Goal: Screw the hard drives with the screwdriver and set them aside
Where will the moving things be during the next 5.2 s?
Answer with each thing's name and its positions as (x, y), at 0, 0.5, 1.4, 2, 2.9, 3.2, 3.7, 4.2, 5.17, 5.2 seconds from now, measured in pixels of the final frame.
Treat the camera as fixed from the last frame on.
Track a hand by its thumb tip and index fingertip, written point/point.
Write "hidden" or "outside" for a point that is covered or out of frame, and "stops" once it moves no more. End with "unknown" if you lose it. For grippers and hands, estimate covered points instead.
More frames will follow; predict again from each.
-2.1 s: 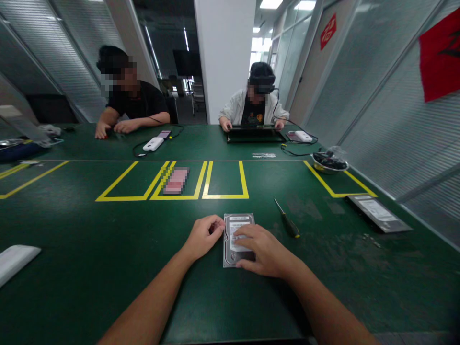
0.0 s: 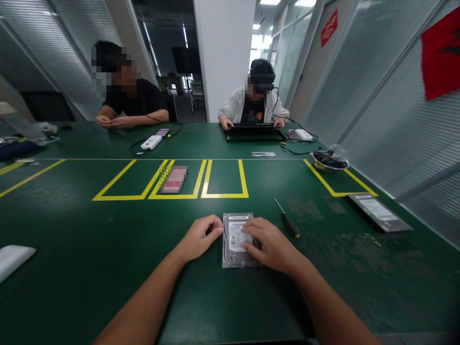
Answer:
left hand: (223, 228)/(221, 232) (222, 233)/(225, 233) (225, 237)/(225, 239) (223, 229)/(223, 234) (224, 236)/(225, 239) (248, 236)/(249, 238) (255, 233)/(257, 238) (254, 233)/(257, 239) (250, 237)/(254, 238) (250, 237)/(254, 239)
right hand: (245, 245)/(240, 234) (261, 221)/(258, 220) (255, 228)/(252, 225) (254, 229)/(251, 225) (256, 228)/(253, 223) (261, 222)/(259, 218) (263, 222)/(260, 219) (263, 221)/(261, 218) (285, 220)/(288, 217) (286, 221)/(290, 217)

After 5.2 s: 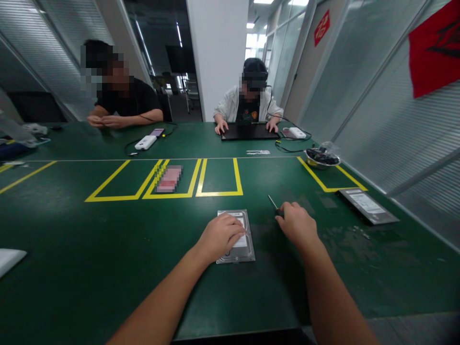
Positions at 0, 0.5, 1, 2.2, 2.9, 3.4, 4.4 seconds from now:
black and yellow screwdriver: (279, 211) (278, 203) (279, 202) (265, 209) (264, 210) (259, 210) (252, 209)
right hand: (278, 216)/(282, 213) (283, 208)/(284, 207) (284, 196)/(282, 187) (267, 211)/(271, 195) (264, 214)/(271, 198) (262, 214)/(269, 203) (257, 213)/(260, 200)

